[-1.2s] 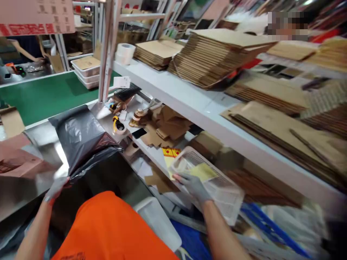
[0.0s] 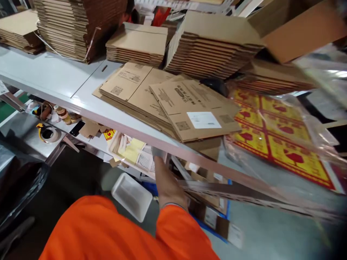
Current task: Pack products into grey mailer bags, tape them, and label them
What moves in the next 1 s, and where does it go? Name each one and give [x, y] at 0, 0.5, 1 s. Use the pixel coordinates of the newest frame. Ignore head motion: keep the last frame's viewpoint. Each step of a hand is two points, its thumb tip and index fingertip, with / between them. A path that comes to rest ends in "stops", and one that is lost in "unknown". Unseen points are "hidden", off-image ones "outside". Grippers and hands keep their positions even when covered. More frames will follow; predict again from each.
grey plastic mailer bag package: [14, 173] [14, 173] outside

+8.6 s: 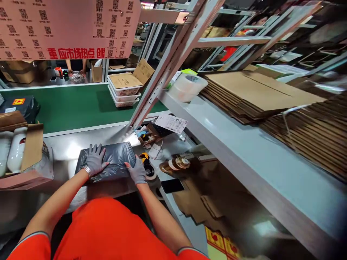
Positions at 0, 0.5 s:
left hand: [110, 161]/[105, 148] [96, 176]/[85, 161]
right hand: [126, 160]/[135, 155] [125, 169]/[135, 158]

